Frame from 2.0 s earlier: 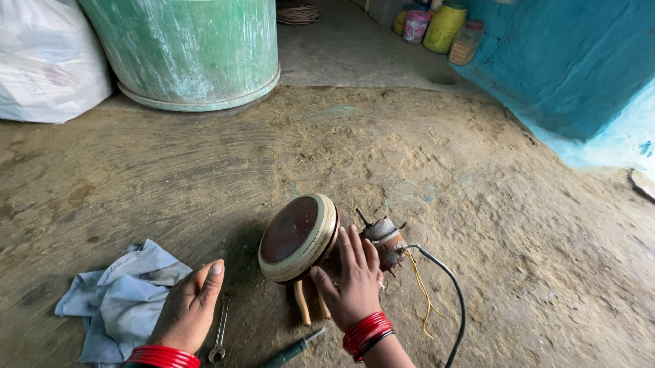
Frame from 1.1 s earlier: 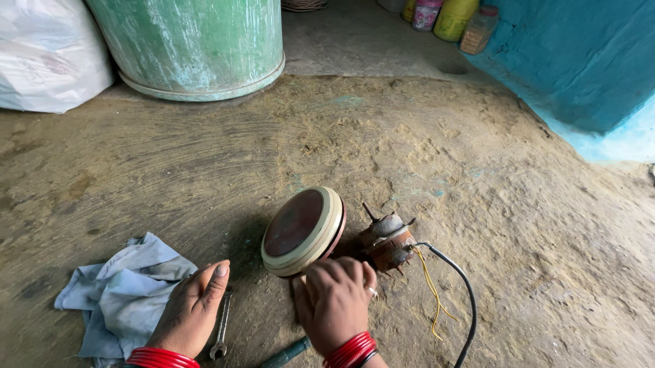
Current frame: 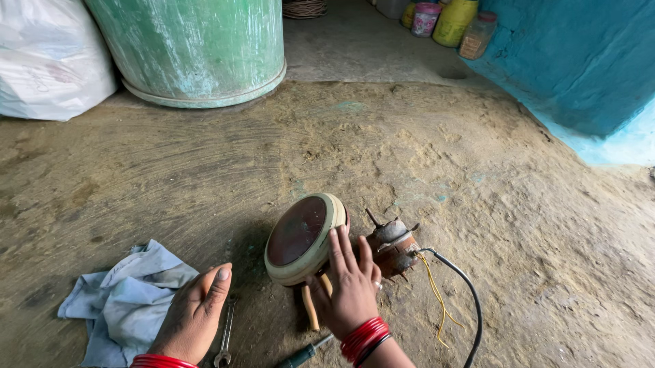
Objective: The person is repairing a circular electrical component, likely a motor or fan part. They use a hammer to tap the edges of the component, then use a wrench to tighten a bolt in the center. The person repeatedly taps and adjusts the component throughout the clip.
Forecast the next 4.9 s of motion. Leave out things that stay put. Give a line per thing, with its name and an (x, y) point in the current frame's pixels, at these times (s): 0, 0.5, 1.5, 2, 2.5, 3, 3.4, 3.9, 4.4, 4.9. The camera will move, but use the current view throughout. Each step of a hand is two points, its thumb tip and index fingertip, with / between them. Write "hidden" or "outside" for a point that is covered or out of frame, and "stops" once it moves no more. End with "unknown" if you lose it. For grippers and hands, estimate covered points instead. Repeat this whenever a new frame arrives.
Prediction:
round maroon and cream fan motor: (305, 238) (308, 240) (309, 239) (308, 241) (306, 239) (306, 239) (307, 240) (307, 240) (309, 240) (324, 235)
left hand: (224, 272)/(226, 268) (223, 272)/(225, 268) (224, 275)/(224, 272) (242, 288)/(228, 272) (240, 286)/(228, 273) (240, 287)/(229, 276) (239, 287)/(230, 275) (239, 289)/(228, 278) (274, 285)/(261, 264) (346, 223)/(343, 197)
right hand: (310, 279)/(335, 229) (282, 305)/(304, 267) (305, 288)/(320, 260) (309, 292)/(322, 264) (313, 274)/(342, 227) (295, 310)/(313, 266) (307, 277)/(332, 231) (282, 316)/(294, 285) (343, 250)/(347, 236) (334, 250)/(339, 231)

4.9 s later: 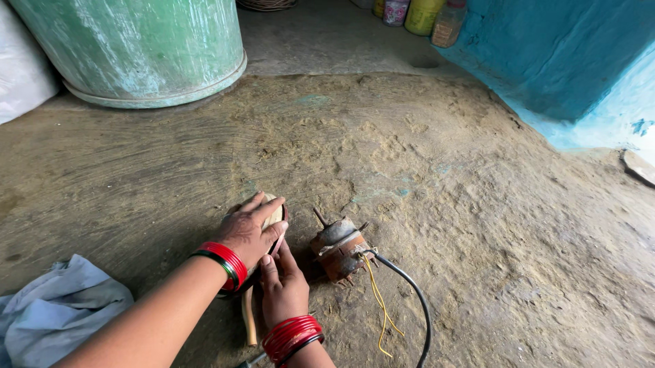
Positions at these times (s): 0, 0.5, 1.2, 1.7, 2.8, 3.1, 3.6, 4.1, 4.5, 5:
round maroon and cream fan motor: (258, 241) (254, 241) (215, 236) (197, 235) (190, 224) (190, 216) (190, 214) (189, 213) (188, 214) (199, 211)
left hand: (283, 227)/(281, 198) (275, 234)/(279, 206) (215, 209)/(228, 185) (194, 202)/(208, 182) (191, 185)/(195, 175) (204, 176)/(208, 171) (199, 168)/(202, 167) (201, 167)/(204, 166) (202, 168)/(203, 167) (198, 176)/(189, 174)
right hand: (266, 257)/(276, 235) (258, 262)/(275, 240) (252, 241)/(272, 221) (212, 193)/(219, 178) (212, 172)/(221, 180) (210, 167)/(219, 175) (207, 158)/(220, 177) (214, 163)/(222, 177) (208, 163)/(220, 176) (226, 180)/(246, 181)

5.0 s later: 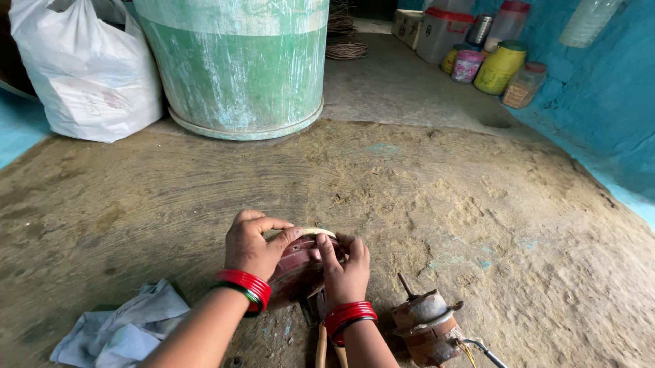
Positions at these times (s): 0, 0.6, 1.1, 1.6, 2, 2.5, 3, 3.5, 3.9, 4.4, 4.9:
round maroon and cream fan motor: (294, 266) (290, 267) (267, 264) (260, 261) (254, 262) (222, 259) (217, 261) (228, 254) (226, 254) (259, 276) (310, 296)
left hand: (300, 231)/(290, 226) (267, 277)/(256, 251) (268, 274)/(234, 237) (271, 260)/(232, 215) (212, 275)/(218, 261) (242, 285)/(202, 226) (232, 283)/(196, 220) (232, 274)/(202, 216) (229, 275)/(204, 210) (271, 286)/(238, 219) (306, 312)/(294, 254)
right hand: (323, 237)/(338, 238) (310, 252)/(338, 244) (296, 264)/(311, 237) (292, 269)/(282, 230) (284, 282)/(265, 228) (247, 277)/(219, 219) (243, 279)/(216, 224) (236, 217)/(255, 211) (239, 222)/(235, 222) (279, 252)/(269, 244) (324, 270)/(330, 249)

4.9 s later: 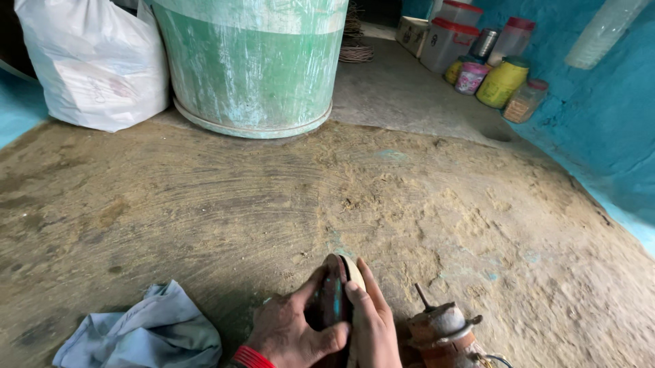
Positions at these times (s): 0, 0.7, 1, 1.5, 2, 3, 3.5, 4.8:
round maroon and cream fan motor: (337, 309) (322, 306) stops
pliers with tan handles: (339, 362) (339, 362) (339, 362) (339, 362) outside (279, 329) (298, 310) (272, 343)
left hand: (342, 328)/(318, 263) (309, 299)/(295, 278) (321, 318)/(301, 299) (333, 351)/(338, 351) (318, 362)/(321, 362) outside/(287, 367) (293, 365)/(293, 354) (285, 355)/(290, 343)
right hand: (351, 283)/(352, 260) (335, 266)/(337, 242) (336, 262)/(338, 240) (335, 258)/(339, 239) (333, 258)/(339, 240) (335, 261)/(339, 241) (340, 261)/(342, 241) (343, 257)/(346, 239)

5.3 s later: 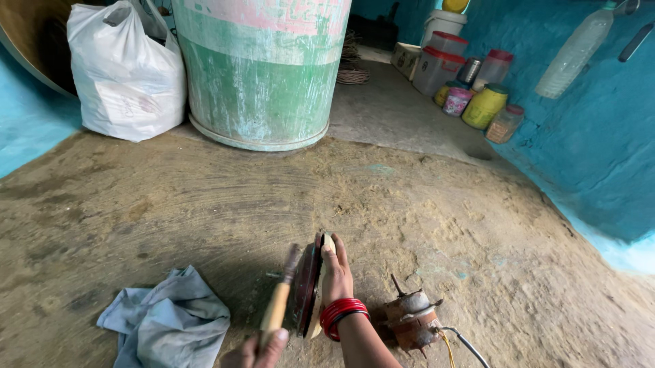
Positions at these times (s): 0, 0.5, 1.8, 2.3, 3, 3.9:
pliers with tan handles: (279, 296) (280, 298) (349, 318) (323, 300) (283, 291) (316, 304)
left hand: (279, 327)/(280, 322) (275, 324)/(277, 320) (265, 330)/(257, 310) (285, 290)/(292, 306) (276, 337)/(286, 305) (243, 292)/(256, 261)
right hand: (330, 247)/(333, 234) (333, 248)/(335, 235) (346, 331)/(351, 313) (309, 353)/(327, 299) (282, 336)/(275, 328) (305, 347)/(318, 311)

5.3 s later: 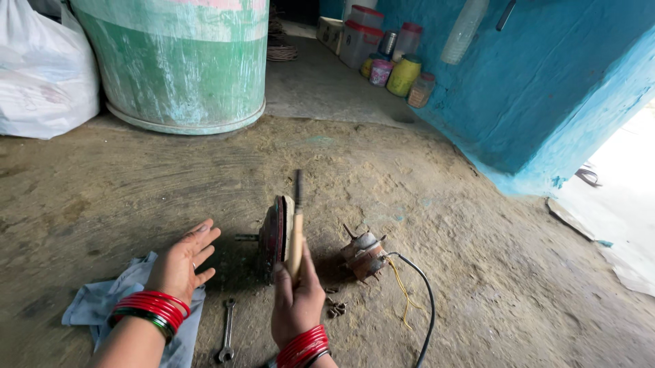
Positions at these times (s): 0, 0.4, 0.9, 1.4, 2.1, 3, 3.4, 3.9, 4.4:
round maroon and cream fan motor: (278, 240) (278, 240) (278, 240) (279, 238) (272, 239) (254, 218) (238, 218) (246, 219) (273, 224)
pliers with tan handles: (297, 228) (271, 247) (286, 234) (317, 255) hidden (304, 258) stops
left hand: (201, 228)/(210, 222) (203, 229)/(211, 224) (218, 235)/(223, 233) (272, 246)/(262, 224) (269, 245)/(275, 210) (229, 230)/(229, 231) (231, 233)/(216, 218) (246, 235)/(236, 214) (267, 215)/(266, 199)
right hand: (278, 270)/(296, 248) (266, 278)/(280, 257) (281, 253)/(292, 242) (311, 271)/(321, 262) (284, 205)/(281, 198) (259, 260)/(257, 247) (264, 208)/(266, 205) (240, 179)/(246, 168) (279, 192)/(283, 179)

